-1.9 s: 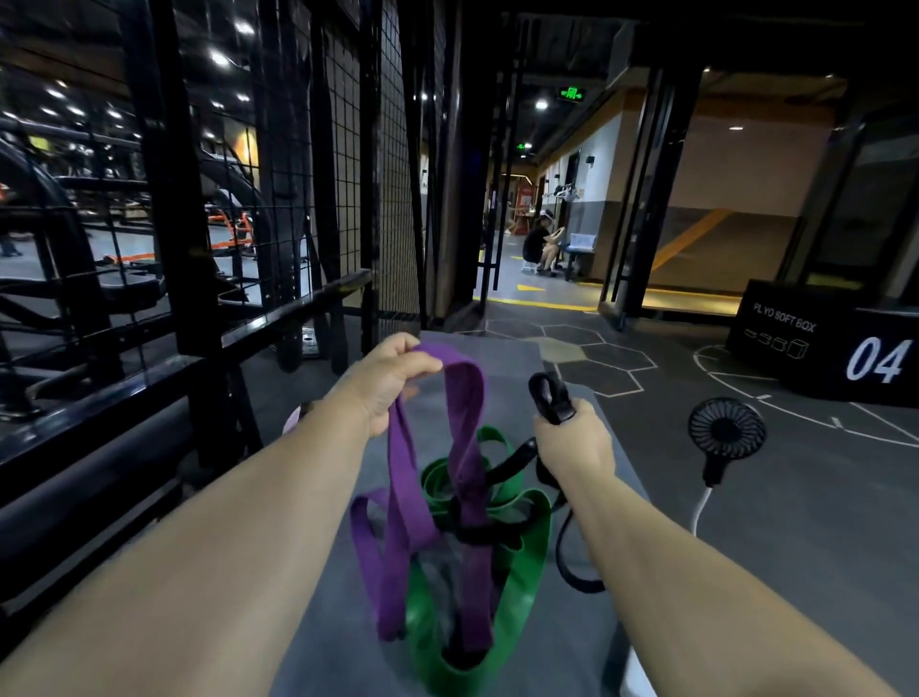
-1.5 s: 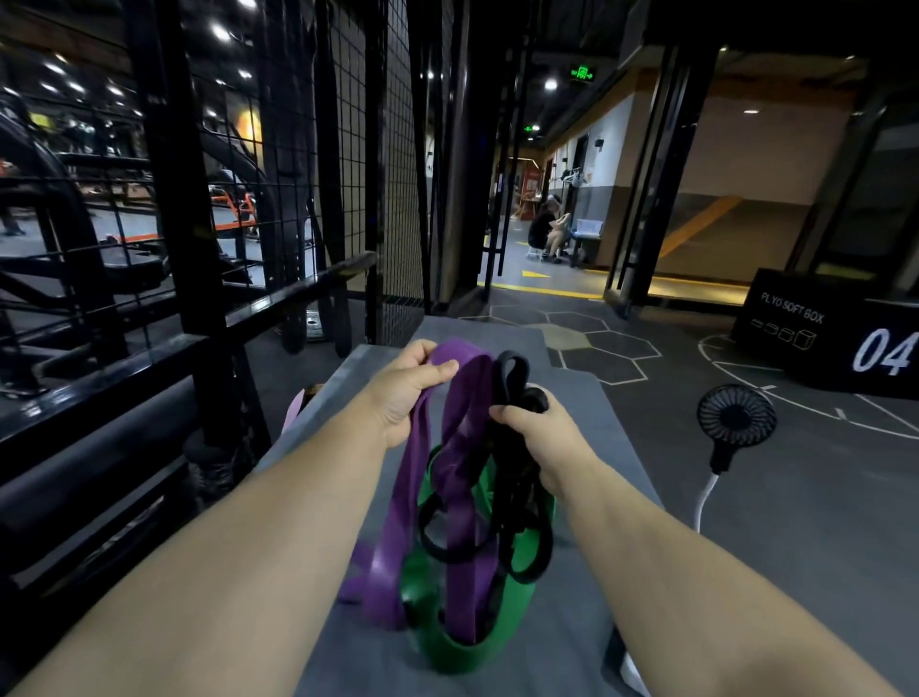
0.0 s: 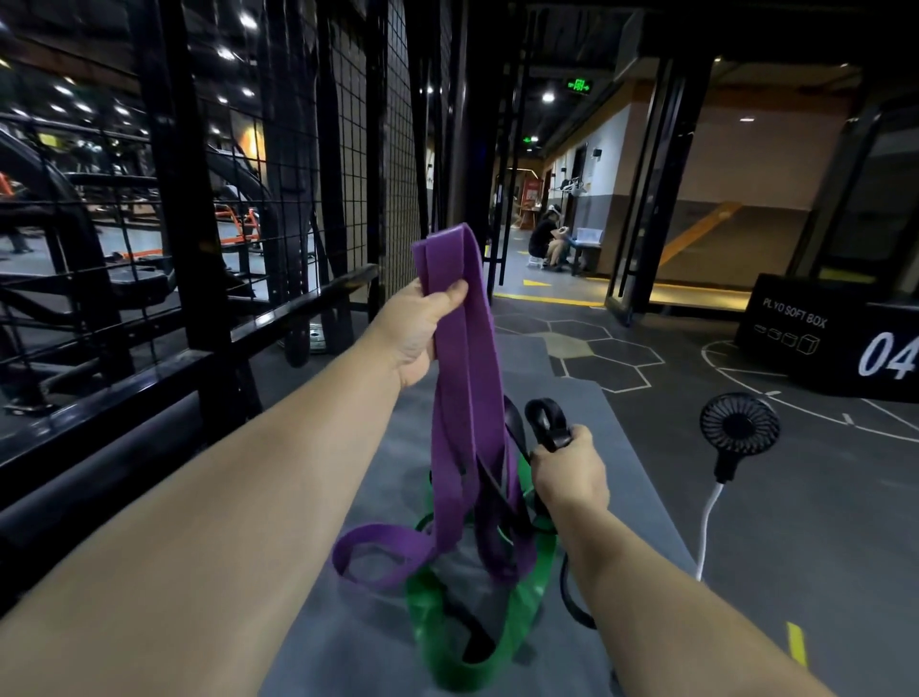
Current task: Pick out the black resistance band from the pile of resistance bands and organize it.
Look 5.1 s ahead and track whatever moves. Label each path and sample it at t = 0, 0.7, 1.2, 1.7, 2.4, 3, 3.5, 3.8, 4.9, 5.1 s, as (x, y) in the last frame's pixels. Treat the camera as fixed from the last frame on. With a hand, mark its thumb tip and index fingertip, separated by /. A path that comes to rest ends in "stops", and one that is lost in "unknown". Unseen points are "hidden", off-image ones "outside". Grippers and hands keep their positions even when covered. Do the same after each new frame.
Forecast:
black resistance band: (537, 489) (544, 523) (547, 487) (541, 503) (545, 552) (547, 549) (544, 542) (547, 532) (551, 540) (544, 598)
purple resistance band: (459, 424) (474, 458) (421, 537) (408, 577) (380, 561) (407, 576) (411, 561) (410, 559) (377, 542) (377, 542)
left hand: (466, 287)/(474, 286) (474, 323)/(481, 329) (426, 424)/(390, 409) (491, 516)/(478, 509) (435, 579)/(448, 550) (471, 535)/(474, 509) (484, 490)/(477, 503) (463, 456)/(457, 481) (549, 509)/(547, 487) (525, 572)/(523, 537)
right hand: (548, 449)/(559, 436) (535, 463)/(555, 464) (552, 429)/(564, 424) (551, 442)/(565, 436) (543, 490)/(554, 481) (555, 492)/(568, 486) (545, 475)/(558, 466) (551, 473)/(567, 461) (556, 443)/(586, 432) (534, 502)/(568, 489)

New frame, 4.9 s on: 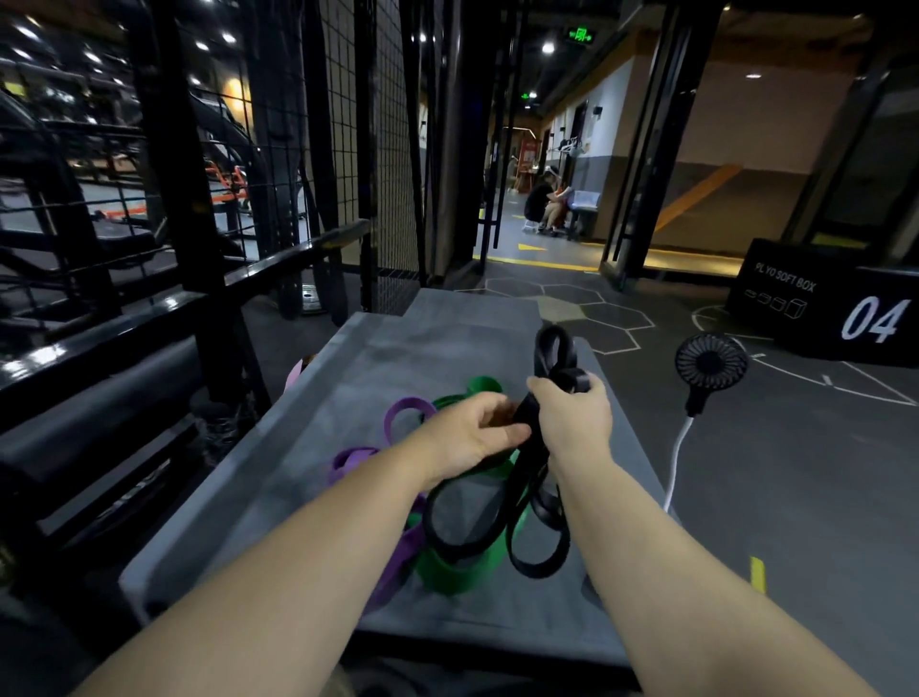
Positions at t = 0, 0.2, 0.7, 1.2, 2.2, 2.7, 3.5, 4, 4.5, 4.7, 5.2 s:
black resistance band: (528, 460) (521, 509) outside outside outside outside outside outside outside outside outside
left hand: (527, 431)/(526, 412) (504, 486)/(504, 459) (437, 601)/(434, 627) (448, 636)/(434, 661) (471, 644)/(471, 635) (465, 673)/(453, 650) (456, 655)/(453, 630) (447, 610)/(448, 648) outside/(465, 669) outside/(474, 685) outside/(454, 636)
right hand: (536, 374)/(565, 366) (514, 425)/(546, 417) (466, 676)/(492, 628) outside/(421, 675) (457, 599)/(431, 522) (487, 557)/(480, 513) (445, 646)/(462, 574) (446, 690)/(446, 665) (524, 576)/(440, 616) (524, 563)/(444, 625) (447, 626)/(430, 693)

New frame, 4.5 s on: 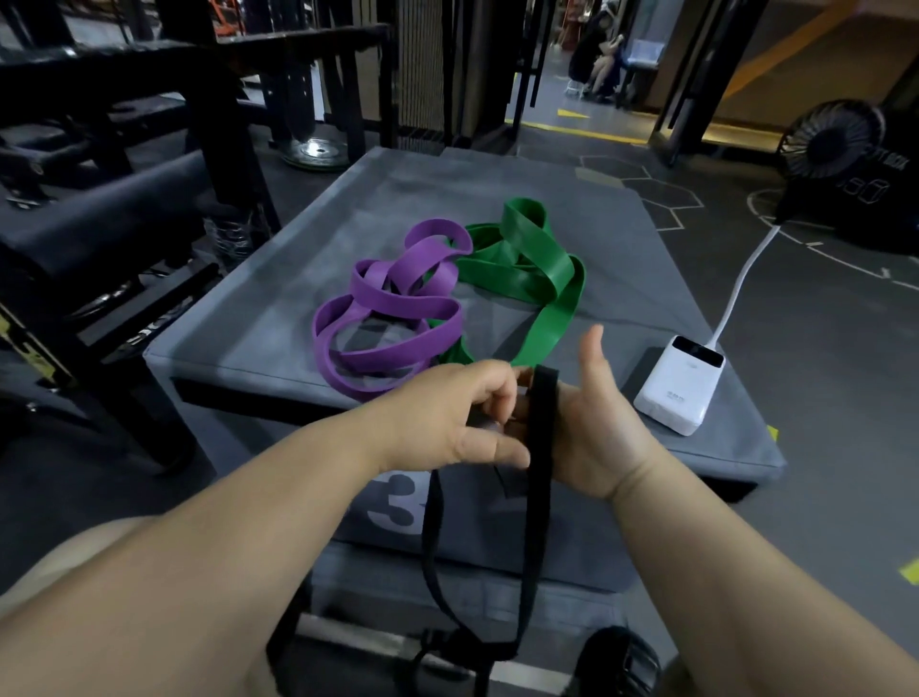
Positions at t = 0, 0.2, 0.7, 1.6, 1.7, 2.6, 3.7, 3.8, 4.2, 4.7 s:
black resistance band: (534, 532) (524, 522) (490, 530) (486, 539) (485, 537) (496, 486) (546, 422) (567, 414) (569, 448) (530, 479)
left hand: (530, 461)/(504, 419) (511, 503)/(514, 433) (535, 449)/(494, 390) (526, 384)/(506, 392) (516, 371)/(510, 395) (486, 342)/(497, 390) (490, 477)/(488, 448) (480, 466)/(481, 434) (523, 452)/(533, 444) (524, 462)/(476, 414)
right hand: (582, 325)/(474, 391) (576, 330)/(480, 393) (485, 386)/(469, 429) (514, 381)/(496, 450) (499, 406)/(506, 446) (536, 402)/(474, 370) (646, 278)/(620, 272) (657, 280)/(630, 273) (570, 324)/(549, 331) (492, 378)/(483, 405)

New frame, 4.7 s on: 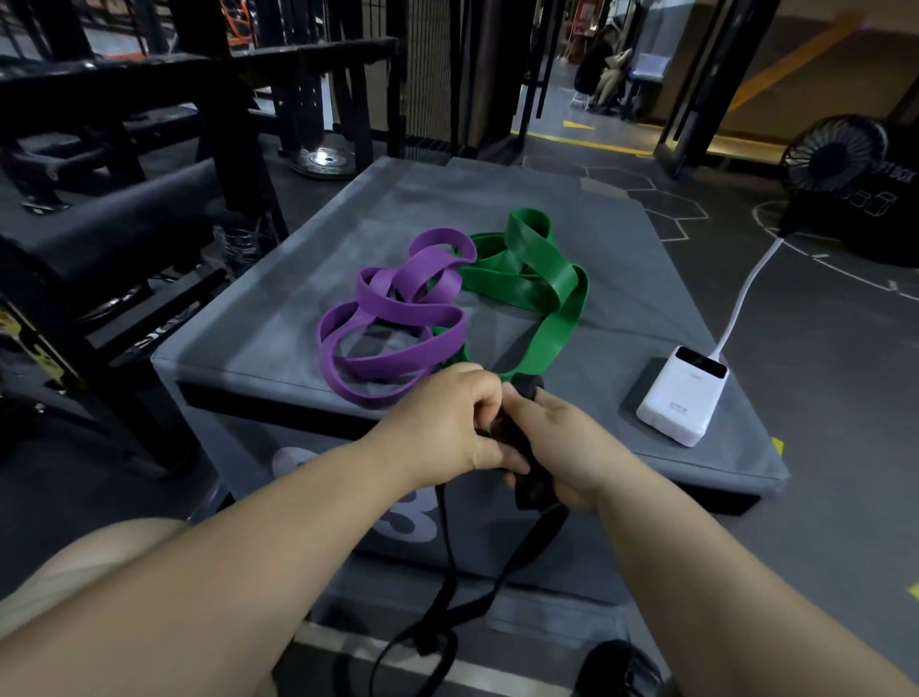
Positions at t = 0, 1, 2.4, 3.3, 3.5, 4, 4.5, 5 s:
black resistance band: (531, 489) (556, 495) (534, 462) (582, 426) (565, 433) (539, 455) (540, 465) (525, 481)
left hand: (525, 472)/(478, 422) (495, 390)/(503, 408) (538, 401)/(528, 419) (530, 444)/(532, 431) (540, 440)/(533, 421) (511, 446)/(513, 411) (526, 439)/(501, 413) (511, 417)/(507, 410)
right hand: (494, 387)/(486, 413) (514, 373)/(510, 418) (566, 348)/(552, 347) (586, 333)/(599, 310) (547, 347)/(546, 339) (534, 356)/(534, 357) (517, 376)/(523, 410) (489, 407)/(500, 437)

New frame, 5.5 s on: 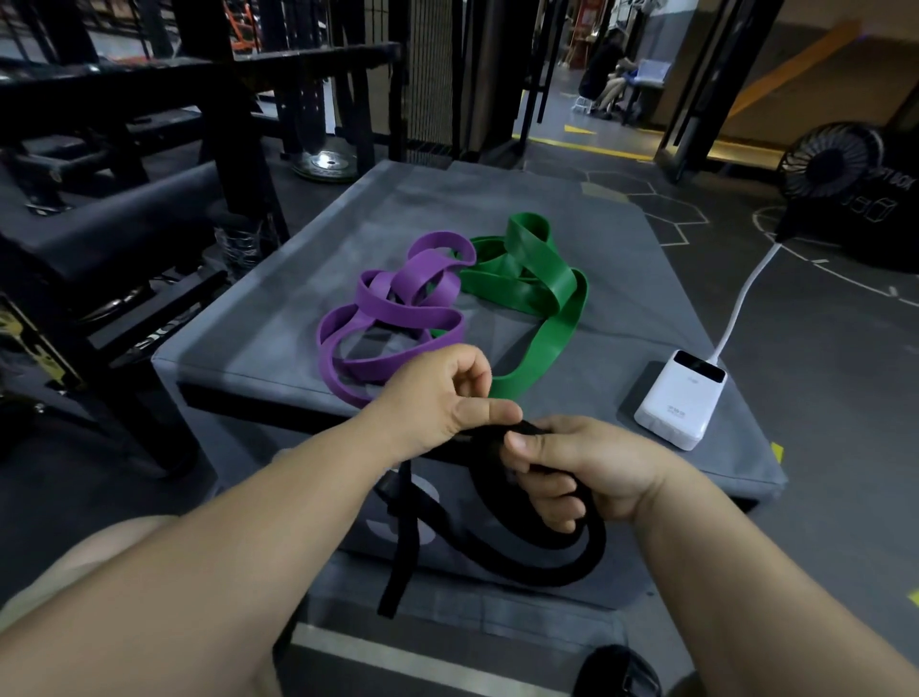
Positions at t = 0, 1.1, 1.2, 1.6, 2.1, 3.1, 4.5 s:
black resistance band: (510, 503) (527, 470) (523, 470) (520, 469) (560, 439) (588, 426) (536, 474)
left hand: (534, 420)/(486, 397) (532, 382)/(527, 394) (522, 387)/(528, 392) (516, 367)/(527, 400) (523, 406)/(541, 437) (528, 464)/(543, 446) (520, 444)/(494, 432)
right hand: (494, 446)/(524, 467) (551, 362)/(510, 372) (545, 364)/(495, 368) (575, 342)/(496, 347) (615, 303)/(593, 326) (586, 330)/(602, 273) (504, 433)/(536, 426)

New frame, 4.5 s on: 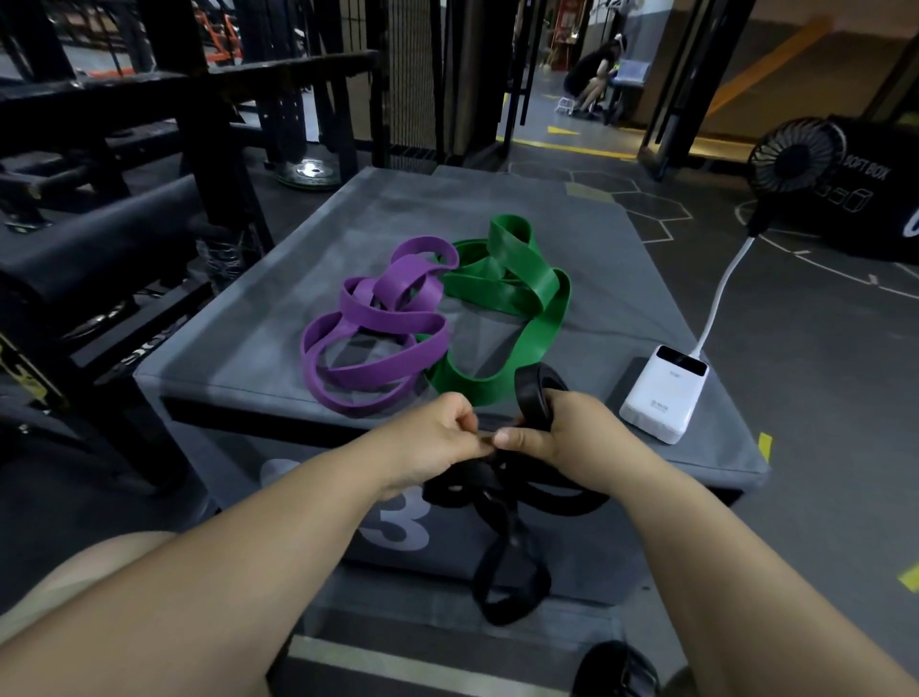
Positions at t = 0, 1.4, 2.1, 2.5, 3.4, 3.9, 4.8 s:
black resistance band: (520, 474) (514, 459) (501, 469) (494, 462) (540, 433) (573, 417) (550, 389)
left hand: (503, 445)/(478, 434) (441, 414)/(457, 400) (475, 377)/(469, 386) (491, 373)/(483, 400) (520, 452)/(537, 448) (508, 438)/(501, 444) (412, 385)/(403, 392)
right hand: (487, 435)/(518, 426) (511, 408)/(542, 433) (481, 436)/(512, 466) (532, 371)/(527, 453) (577, 324)/(540, 340) (633, 320)/(602, 330) (619, 311)/(589, 327)

